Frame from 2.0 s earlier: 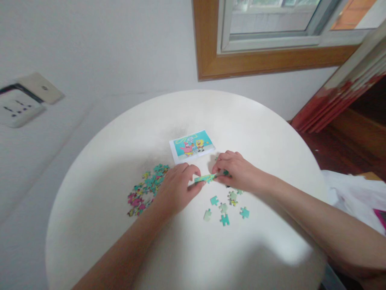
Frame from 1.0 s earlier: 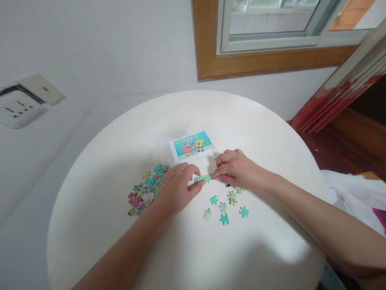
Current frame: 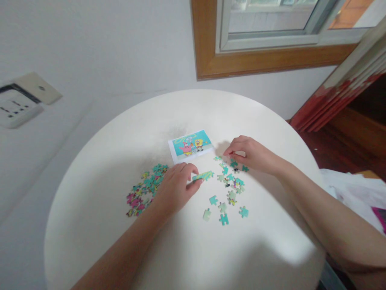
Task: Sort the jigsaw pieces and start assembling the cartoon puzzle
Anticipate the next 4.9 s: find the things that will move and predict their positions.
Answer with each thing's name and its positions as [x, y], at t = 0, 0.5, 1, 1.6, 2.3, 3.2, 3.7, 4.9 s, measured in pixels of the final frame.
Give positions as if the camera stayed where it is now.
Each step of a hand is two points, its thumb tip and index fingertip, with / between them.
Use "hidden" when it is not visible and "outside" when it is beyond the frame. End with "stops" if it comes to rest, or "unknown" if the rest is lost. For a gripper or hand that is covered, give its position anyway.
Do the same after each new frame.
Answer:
pale teal jigsaw piece: [223, 164] [223, 163] [232, 158] [215, 165] [215, 170] [215, 169] [215, 169] [223, 172]
right hand: [231, 154]/[225, 157] [229, 164]/[222, 163] [231, 163]/[227, 163] [222, 170]/[216, 167] [215, 175]/[213, 168] [218, 169]/[213, 168] [215, 172]/[213, 170] [225, 175]/[221, 175]

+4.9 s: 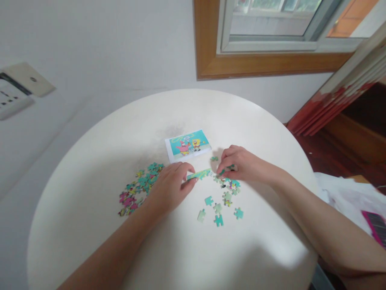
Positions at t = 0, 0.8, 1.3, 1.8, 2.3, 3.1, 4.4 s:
turquoise jigsaw piece: [238, 213] [238, 213] [238, 213] [238, 213] [238, 213] [238, 213] [219, 161]
right hand: [221, 176]/[217, 176] [224, 179]/[220, 185] [232, 203]/[230, 203] [240, 200]/[237, 202] [249, 215]/[238, 216] [246, 208]/[240, 214] [220, 165]/[223, 159]

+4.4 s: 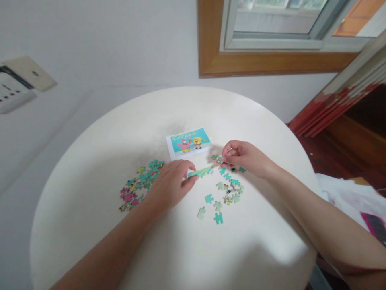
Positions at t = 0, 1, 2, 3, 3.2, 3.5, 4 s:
turquoise jigsaw piece: [220, 160] [213, 166] [232, 149] [225, 154] hidden hidden hidden
right hand: [221, 163]/[224, 158] [219, 166]/[220, 169] [234, 148]/[239, 149] [229, 152]/[228, 154] [227, 150]/[222, 150] [220, 158]/[216, 156] [224, 162]/[220, 161]

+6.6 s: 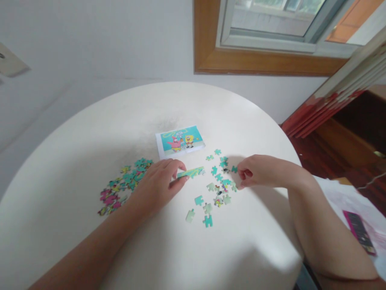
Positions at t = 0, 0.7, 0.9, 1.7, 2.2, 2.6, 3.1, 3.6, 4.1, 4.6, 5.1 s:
right hand: [241, 189]/[248, 184] [233, 172]/[226, 179] [240, 158]/[234, 162] [236, 163]/[230, 168] [237, 187]/[228, 188] [245, 167]/[233, 170] [245, 162]/[234, 167] [246, 164]/[235, 167] [241, 164]/[230, 163] [232, 162]/[223, 166] [227, 163]/[222, 163]

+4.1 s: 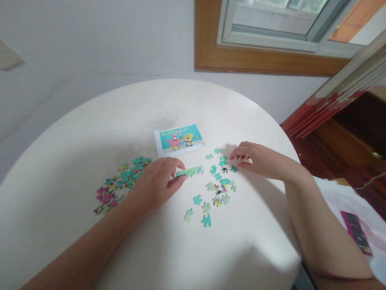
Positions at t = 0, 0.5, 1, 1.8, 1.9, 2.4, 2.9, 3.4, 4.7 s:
left hand: [184, 176]/[182, 171] [184, 176]/[182, 171] [184, 175]/[182, 171] [186, 175]/[185, 171] [186, 176]/[186, 171] [118, 142]/[129, 133] [135, 164]/[140, 158] [127, 160]/[135, 159] [140, 161]/[140, 156]
right hand: [241, 164]/[230, 162] [232, 162]/[222, 165] [227, 162]/[221, 162] [215, 159]/[209, 155] [215, 158]/[209, 155] [222, 150]/[215, 148] stops

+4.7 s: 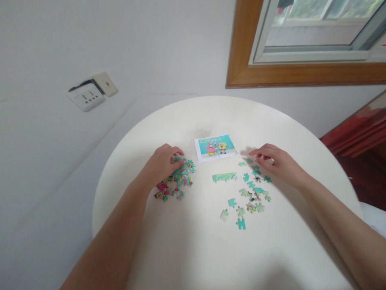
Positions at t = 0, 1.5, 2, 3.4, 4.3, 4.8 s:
green patterned jigsaw piece: hidden hidden hidden [197, 168] [231, 175] [238, 170]
left hand: [184, 161]/[183, 157] [174, 167]/[172, 165] [169, 171]/[171, 170] [197, 169]/[195, 173] [226, 176]/[229, 178] [222, 183]/[233, 177]
right hand: [256, 157]/[249, 156] [257, 157]/[251, 156] [256, 157]/[251, 156] [256, 159]/[248, 158] [237, 174]/[238, 179] [243, 168]/[246, 175]

